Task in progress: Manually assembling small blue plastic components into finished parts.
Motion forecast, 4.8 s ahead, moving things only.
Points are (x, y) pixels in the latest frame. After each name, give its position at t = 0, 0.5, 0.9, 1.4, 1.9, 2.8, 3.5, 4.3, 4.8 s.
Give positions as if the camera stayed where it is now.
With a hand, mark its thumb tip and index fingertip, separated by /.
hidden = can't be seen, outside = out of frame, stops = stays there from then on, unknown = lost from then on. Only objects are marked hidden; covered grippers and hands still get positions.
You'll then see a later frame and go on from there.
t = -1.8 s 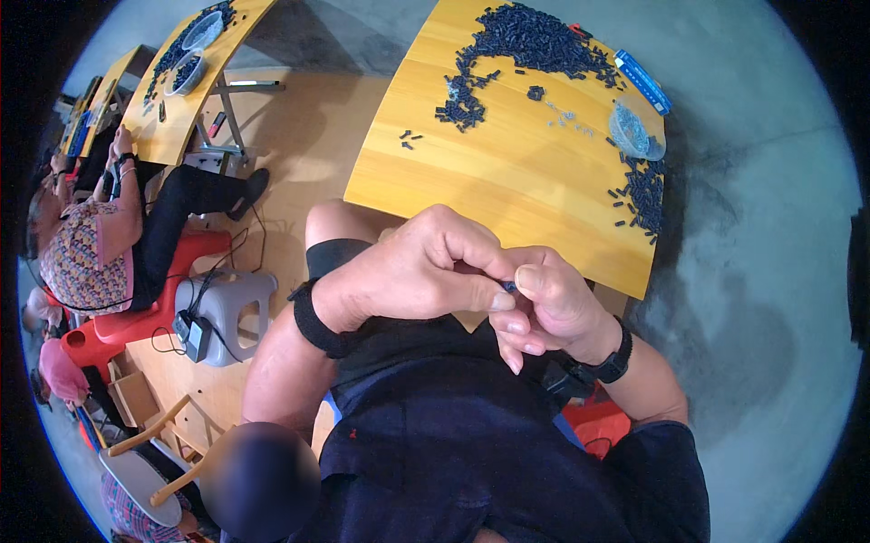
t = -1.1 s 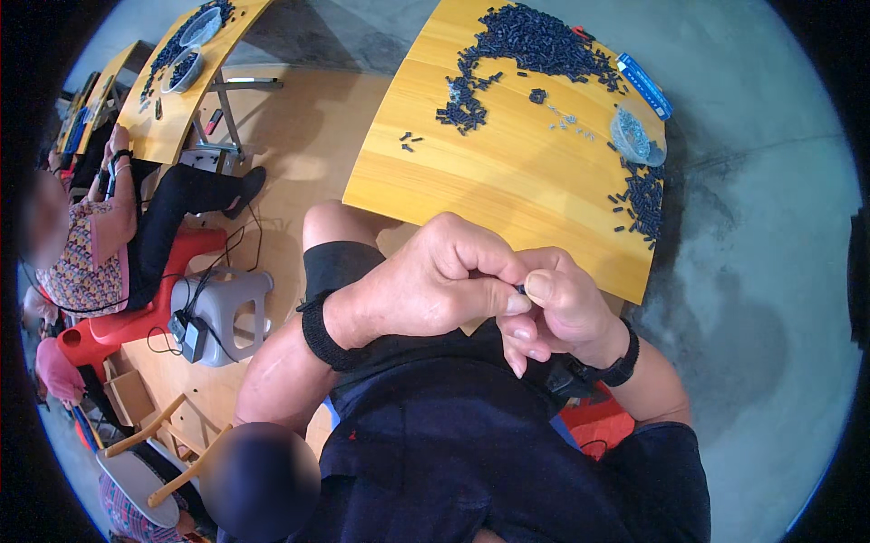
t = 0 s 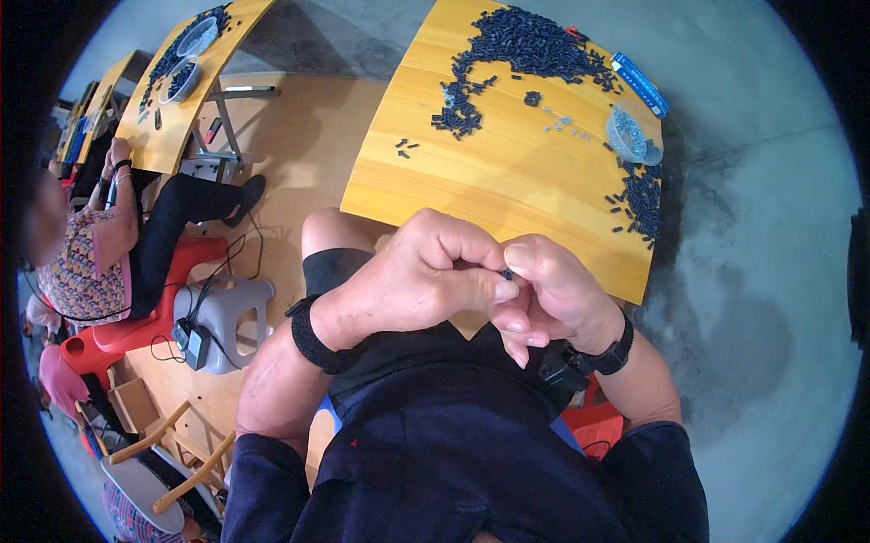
small blue plastic sleeve: (506, 274) (492, 270) (481, 267) (481, 266) (468, 274) (467, 275) (473, 267) (460, 237) (470, 236)
thin dark blue plastic insert: hidden hidden hidden hidden hidden (478, 267) hidden hidden (500, 218)
left hand: (511, 287)/(508, 291) (500, 280)/(499, 280) (482, 278)/(486, 278) (487, 278)/(492, 279) (466, 291)/(473, 282) (460, 287)/(474, 279) (476, 277)/(484, 271) (464, 236)/(471, 234) (472, 252)/(476, 238)
right hand: (506, 248)/(506, 304) (493, 249)/(492, 288) (483, 241)/(480, 283) (485, 246)/(489, 295) (472, 245)/(468, 291) (481, 238)/(466, 293) (481, 236)/(477, 287) (464, 227)/(468, 212) (513, 221)/(511, 216)

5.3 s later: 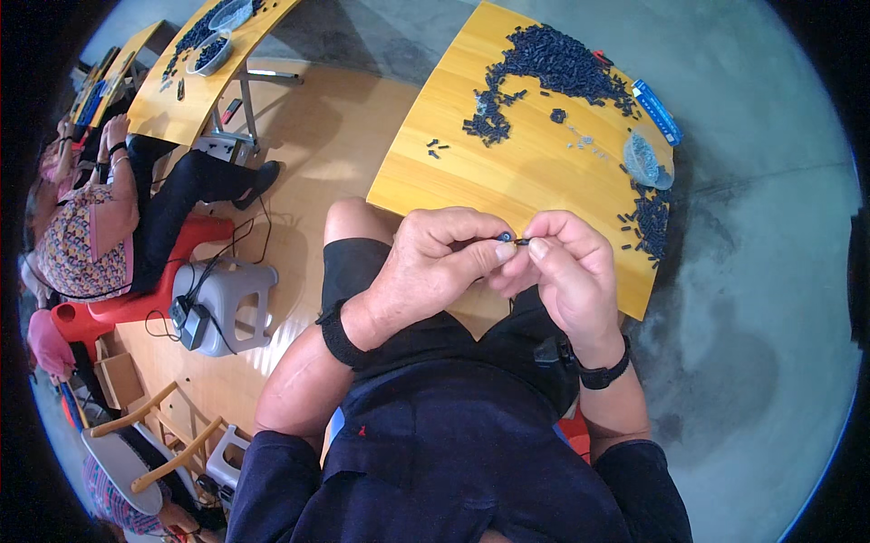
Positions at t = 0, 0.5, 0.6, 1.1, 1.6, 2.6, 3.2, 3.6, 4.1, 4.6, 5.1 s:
small blue plastic sleeve: (506, 238) (513, 232) (512, 232) (515, 248) (509, 241) (510, 260) (522, 268) (529, 266) (532, 275) (529, 284) (527, 285)
left hand: (506, 247)/(513, 245) (516, 236)/(520, 254) (513, 236)/(518, 256) (511, 253)/(522, 263) (509, 254)/(517, 247) (510, 268)/(521, 271) (526, 275)/(533, 286) (531, 274)/(537, 271) (533, 285)/(534, 283) (528, 295)/(525, 293) (529, 296)/(525, 295)
right hand: (539, 237)/(526, 237) (536, 235)/(522, 246) (536, 244)/(524, 248) (537, 253)/(528, 257) (549, 234)/(534, 237) (527, 244)/(522, 255) (535, 255)/(528, 261) (551, 254)/(543, 254) (556, 260)/(539, 265) (548, 273)/(538, 271) (547, 275)/(540, 273)

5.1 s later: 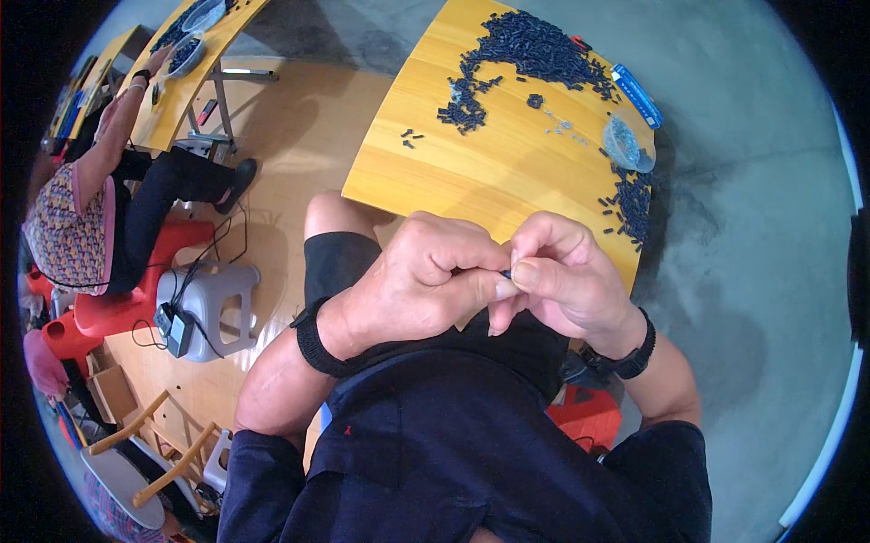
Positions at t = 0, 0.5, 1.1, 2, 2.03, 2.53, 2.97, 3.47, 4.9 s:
small blue plastic sleeve: (506, 274) (522, 290) (524, 305) (521, 302) (520, 300) (521, 294) (514, 296) (515, 288) (490, 230)
left hand: (508, 285)/(505, 284) (525, 307)/(518, 308) (529, 319)/(520, 316) (518, 317)/(521, 307) (519, 314)/(523, 305) (517, 316)/(528, 298) (509, 317)/(519, 305) (510, 302)/(518, 297) (492, 243)/(495, 239)
right hand: (526, 263)/(519, 260) (534, 273)/(515, 305) (533, 293)/(515, 326) (532, 279)/(509, 318) (533, 278)/(511, 317) (543, 274)/(503, 309) (533, 282)/(507, 313) (543, 267)/(503, 305) (513, 211)/(497, 218)

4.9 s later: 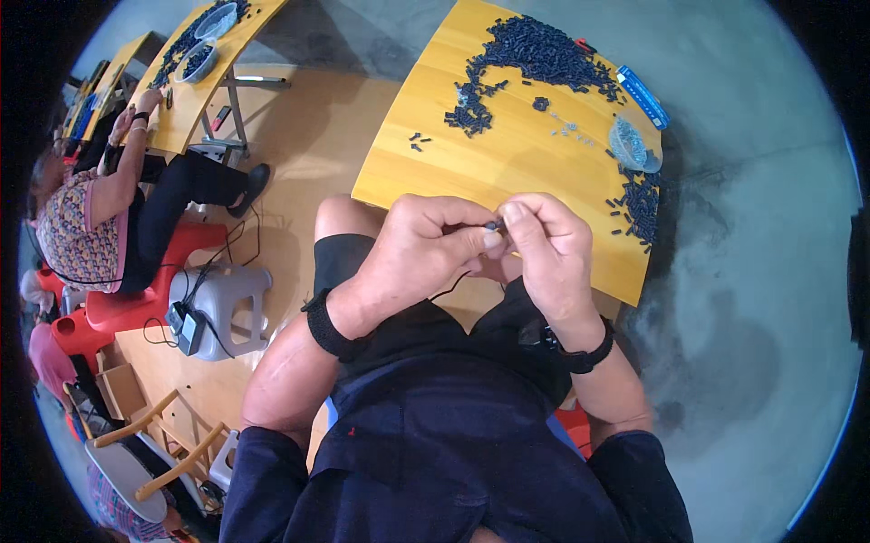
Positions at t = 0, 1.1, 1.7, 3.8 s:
small blue plastic sleeve: (492, 227) (490, 238) stops
left hand: (493, 239)/(497, 236) (496, 253)/(502, 238) (491, 250)/(493, 242) (488, 258)/(496, 244)
right hand: (514, 207)/(499, 214) (512, 224)/(500, 223) (505, 225)/(502, 234) (508, 227)/(506, 234)

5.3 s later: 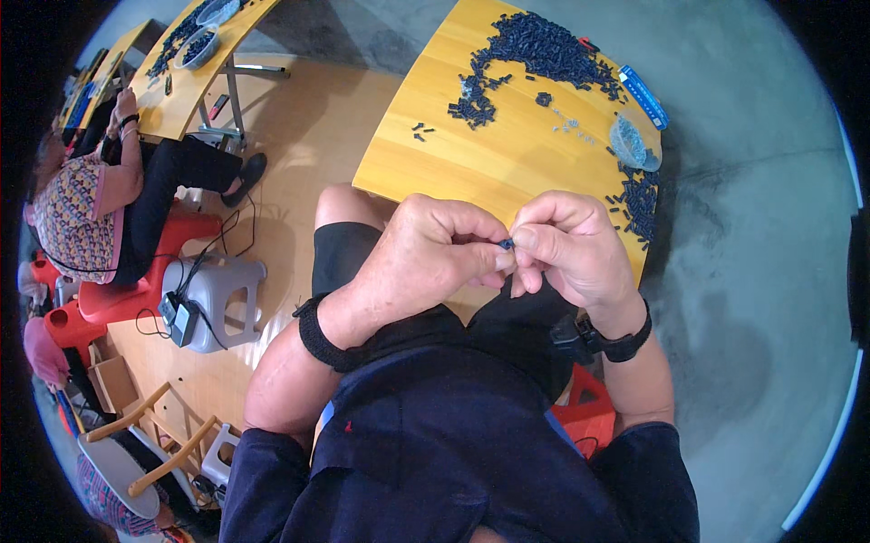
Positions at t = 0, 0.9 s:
right hand: (527, 231)/(520, 240) (524, 230)/(507, 261)

